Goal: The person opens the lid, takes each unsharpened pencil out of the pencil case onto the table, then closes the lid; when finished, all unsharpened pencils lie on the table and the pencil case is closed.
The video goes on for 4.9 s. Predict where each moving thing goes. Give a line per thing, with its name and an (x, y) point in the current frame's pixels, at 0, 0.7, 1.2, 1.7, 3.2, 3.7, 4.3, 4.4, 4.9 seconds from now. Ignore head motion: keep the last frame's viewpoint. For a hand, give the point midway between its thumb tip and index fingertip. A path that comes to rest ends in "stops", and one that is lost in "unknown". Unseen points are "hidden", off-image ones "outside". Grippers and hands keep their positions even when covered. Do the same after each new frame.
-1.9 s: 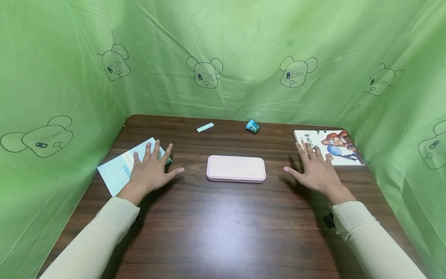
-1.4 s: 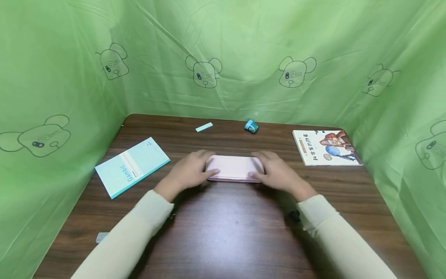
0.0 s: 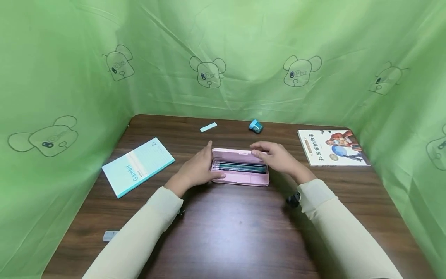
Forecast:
light blue pencil: hidden hidden hidden hidden (249, 142) (285, 142) (282, 148) stops
left hand: (217, 158) (220, 160) (220, 162) (221, 162) (222, 161) (221, 164) (216, 170) stops
right hand: (250, 150) (258, 136) (264, 134) (255, 164) (272, 155) (300, 154) (291, 160) stops

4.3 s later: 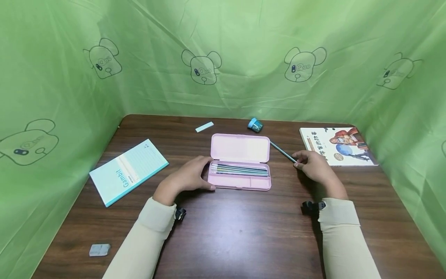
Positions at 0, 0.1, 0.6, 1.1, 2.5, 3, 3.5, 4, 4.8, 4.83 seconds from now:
light blue pencil: hidden hidden hidden hidden (237, 172) (237, 172) (286, 135) (288, 151) stops
right hand: (294, 161) (294, 161) (293, 162) (277, 156) (249, 172) (250, 173) (294, 145) (298, 157) stops

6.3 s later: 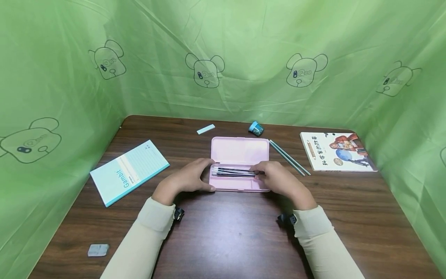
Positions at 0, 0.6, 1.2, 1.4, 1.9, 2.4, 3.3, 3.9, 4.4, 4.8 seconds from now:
lilac pencil: (238, 173) (279, 137) (281, 153) (281, 153) (281, 154) (282, 155) stops
yellow pencil: hidden (240, 176) (240, 176) (240, 176) (240, 176) (240, 176) (239, 175) (261, 148) (294, 145) (291, 152)
right hand: (253, 175) (289, 150) (289, 161) (289, 162) (289, 162) (268, 162) (255, 177) (278, 157) (305, 156) (301, 161)

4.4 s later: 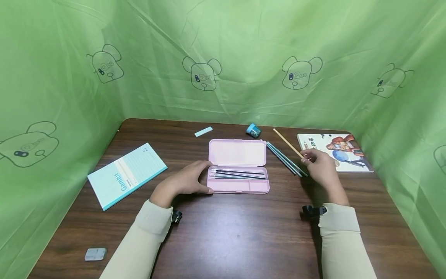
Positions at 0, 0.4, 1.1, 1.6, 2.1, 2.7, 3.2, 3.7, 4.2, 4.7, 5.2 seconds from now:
yellow pencil: (291, 146) (287, 153) (287, 156) stops
pale purple pencil: hidden hidden hidden hidden hidden (236, 174) (275, 139) (278, 153) (278, 155) (278, 155) (280, 160)
right hand: (302, 157) (298, 162) (297, 163) (261, 166) (248, 176) (248, 178) (284, 150) (285, 161) (284, 164) (282, 162) (251, 175)

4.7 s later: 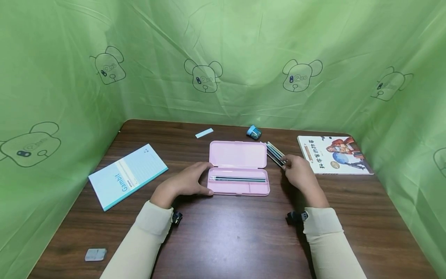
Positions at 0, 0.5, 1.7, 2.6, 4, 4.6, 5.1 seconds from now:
pale purple pencil: hidden (238, 177) (272, 144) (279, 157) (279, 163) stops
pale teal pencil: hidden hidden (239, 180) (239, 180) (237, 179) (256, 150) (278, 151)
right hand: (283, 163) (251, 177) (284, 154) (287, 163) (249, 181) (267, 158) (287, 157)

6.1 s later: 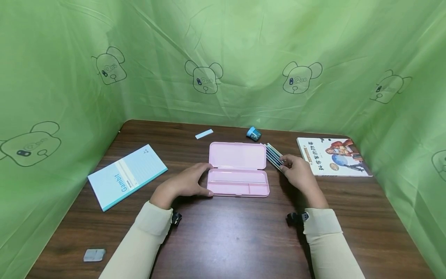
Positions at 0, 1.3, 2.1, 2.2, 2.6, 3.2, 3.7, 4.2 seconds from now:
pale pink pencil: (238, 181) (238, 178) (276, 156) (275, 158) (275, 160) (274, 160) (274, 160) hidden
right hand: (280, 164) (251, 180) (279, 163) (278, 165) (277, 167) (276, 168) (276, 168) (263, 147)

